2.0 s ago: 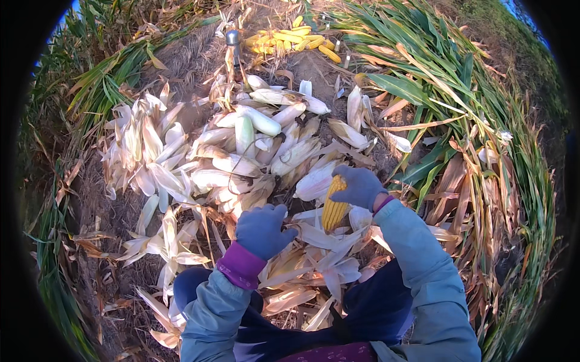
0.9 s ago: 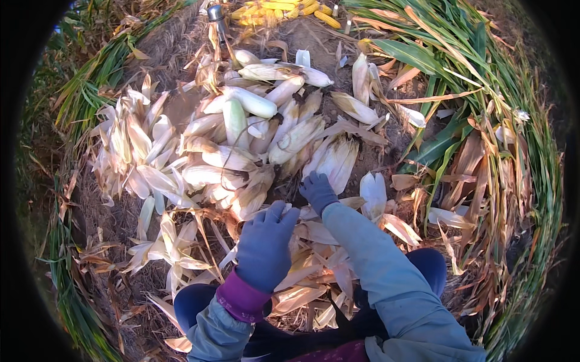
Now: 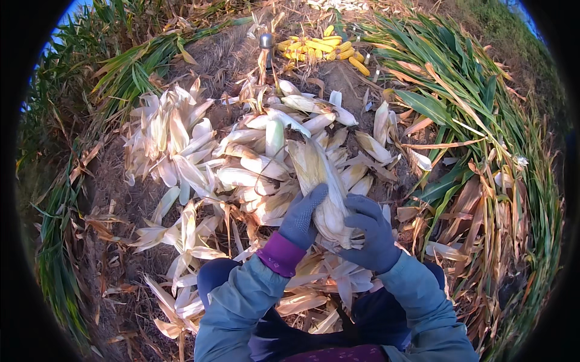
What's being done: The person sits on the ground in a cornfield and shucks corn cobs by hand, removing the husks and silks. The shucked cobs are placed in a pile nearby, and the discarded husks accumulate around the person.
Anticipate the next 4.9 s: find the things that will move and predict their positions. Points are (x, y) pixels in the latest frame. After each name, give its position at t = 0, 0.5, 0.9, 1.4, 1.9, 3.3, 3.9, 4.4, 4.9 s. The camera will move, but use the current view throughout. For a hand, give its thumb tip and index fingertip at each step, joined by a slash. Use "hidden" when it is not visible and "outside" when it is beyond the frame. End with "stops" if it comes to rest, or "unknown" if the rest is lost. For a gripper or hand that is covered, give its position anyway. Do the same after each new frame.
large corn ear with brown silk: (322, 190) (355, 193) (343, 184) (279, 171) (323, 180) (303, 178) (309, 183) (339, 192) (326, 190)
left hand: (318, 183)/(329, 177) (354, 218)/(339, 190) (352, 204)/(340, 185) (271, 166)/(273, 153) (326, 185)/(315, 163) (289, 171)/(278, 153) (322, 193)/(296, 167) (343, 204)/(319, 177) (332, 190)/(319, 181)
right hand: (345, 239)/(353, 214) (353, 189)/(357, 175) (357, 187)/(361, 186) (357, 212)/(361, 202) (320, 228)/(325, 186) (372, 186)/(369, 188) (350, 191)/(350, 182) (341, 186)/(341, 180) (369, 172)/(362, 174)

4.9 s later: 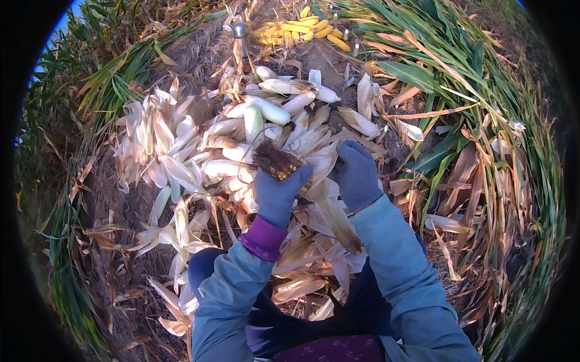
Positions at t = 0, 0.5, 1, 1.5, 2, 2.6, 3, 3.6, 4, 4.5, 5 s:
large corn ear with brown silk: (283, 168) (254, 162) (273, 166) (284, 171) (296, 166) (333, 157) (373, 140) (369, 143) (317, 166) (290, 190) (298, 197)
left hand: (305, 169)/(292, 161) (217, 150)/(222, 144) (276, 152)/(264, 142) (238, 141)/(265, 132) (269, 150)/(269, 142) (278, 157)/(285, 157) (229, 152)/(236, 155) (300, 176)/(299, 183) (288, 157)/(309, 160) (270, 162)/(284, 159) (290, 166)/(300, 168)
right hand: (345, 146)/(338, 149) (390, 149)/(391, 143) (293, 201)/(301, 153) (291, 210)/(299, 168) (294, 207)/(301, 168) (332, 150)/(337, 135) (410, 126)/(403, 123) (376, 139)/(396, 125) (340, 170)/(344, 152) (317, 199)/(321, 191) (380, 144)/(381, 144)

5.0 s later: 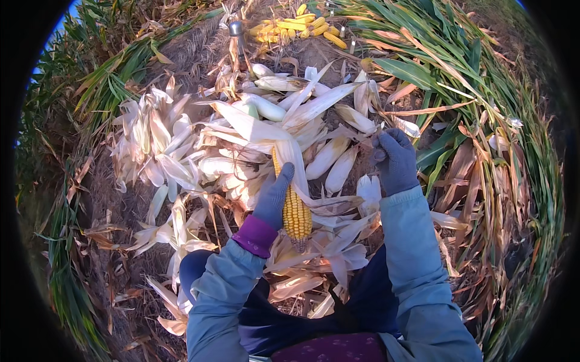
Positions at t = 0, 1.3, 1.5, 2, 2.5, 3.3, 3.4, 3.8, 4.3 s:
large corn ear with brown silk: (293, 195) (287, 183) (289, 187) (296, 193) (313, 200) (315, 210) (315, 215) (328, 219) (327, 213)
left hand: (284, 163)/(294, 165) (302, 196)/(281, 168) (304, 198)/(285, 168) (303, 207)/(298, 180) (317, 213)/(312, 185) (328, 224)/(309, 204) (333, 224)/(316, 205) (346, 224)/(330, 215) (342, 223)/(322, 210)
right hand: (374, 140)/(375, 140) (358, 155)/(355, 152) (344, 162)/(341, 156) (343, 149)/(338, 146) (357, 139)/(355, 134) (349, 144)/(353, 133) (344, 148)/(355, 131) (349, 141)/(363, 134) (353, 139)/(365, 131)

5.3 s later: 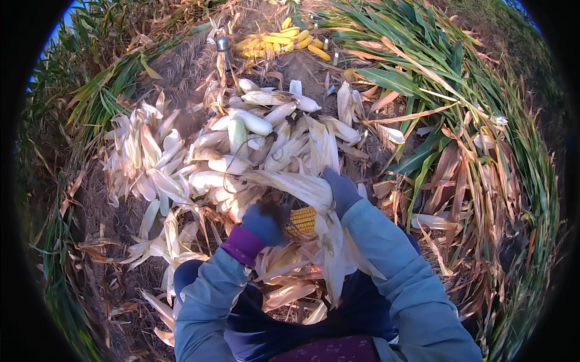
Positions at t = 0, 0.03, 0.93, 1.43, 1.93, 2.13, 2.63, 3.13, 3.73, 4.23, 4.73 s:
large corn ear with brown silk: (297, 223) (297, 220) (264, 211) (292, 246) (282, 251) (278, 238) (286, 221) (292, 226) (303, 236) (280, 217) (297, 221)
left hand: (295, 239)/(287, 212) (295, 238)/(286, 211) (274, 199)/(276, 200) (317, 240)/(309, 222) (298, 259)/(281, 238) (293, 237)/(283, 228) (298, 224)/(294, 208) (305, 238)/(294, 209) (310, 239)/(316, 227) (297, 224)/(277, 200) (315, 233)/(293, 208)
right hand: (328, 163)/(321, 169) (332, 160)/(324, 167) (326, 191)/(331, 177) (290, 205)/(282, 193) (376, 125)/(376, 122) (412, 133)/(411, 129) (322, 181)/(320, 157) (323, 161)/(313, 155) (355, 130)/(354, 143) (343, 170)/(340, 153) (305, 172)/(304, 159)

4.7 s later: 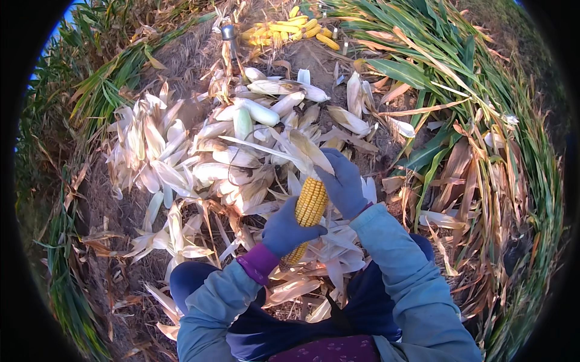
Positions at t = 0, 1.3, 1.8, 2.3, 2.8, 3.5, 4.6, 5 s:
large corn ear with brown silk: (305, 217) (284, 200) (298, 199) (308, 216) (321, 226) (314, 204) (315, 197) (329, 225)
left hand: (324, 231)/(302, 203) (287, 221)/(268, 202) (298, 218)/(283, 193) (319, 226)/(315, 204) (325, 226)/(340, 222) (318, 234)/(301, 197) (309, 219)/(304, 185) (332, 228)/(340, 221)
right hand: (316, 167)/(315, 154) (362, 145)/(352, 156) (309, 174)/(315, 158) (349, 126)/(335, 146) (369, 124)/(357, 148) (331, 147)/(323, 150) (362, 130)/(361, 156) (394, 120)/(387, 142)

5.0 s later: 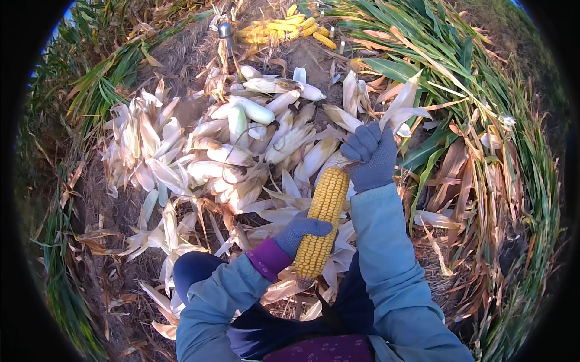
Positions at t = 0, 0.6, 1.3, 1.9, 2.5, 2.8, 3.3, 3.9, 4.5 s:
large corn ear with brown silk: (322, 224) (265, 195) (299, 167) hidden hidden hidden hidden hidden hidden
bunch of loose corn husks: hidden (302, 233) (302, 233) (302, 233) (278, 234) (275, 239) (280, 250) stops
broad white corn husk: (358, 191) (358, 191) (358, 191) (358, 191) (358, 191) (358, 191) (358, 197) (305, 217) (303, 228)
narrow pinkish corn husk: hidden hidden hidden hidden (385, 224) (385, 224) (385, 224) (385, 224) (361, 210)
left hand: (325, 227)/(333, 221) (280, 191)/(277, 185) (267, 178)/(270, 175) (272, 185)/(256, 185) (282, 242)/(281, 244) (280, 242)/(280, 243) (279, 247)/(274, 248) (286, 242)/(281, 245) (284, 251)/(275, 252)
right hand: (389, 119)/(381, 141) (311, 214)/(307, 184) (301, 159)/(300, 163) (308, 217)/(311, 186) (284, 258)/(289, 235) (282, 264)/(284, 256) (354, 219)/(376, 223) (296, 256)/(301, 252) (351, 221)/(366, 220)

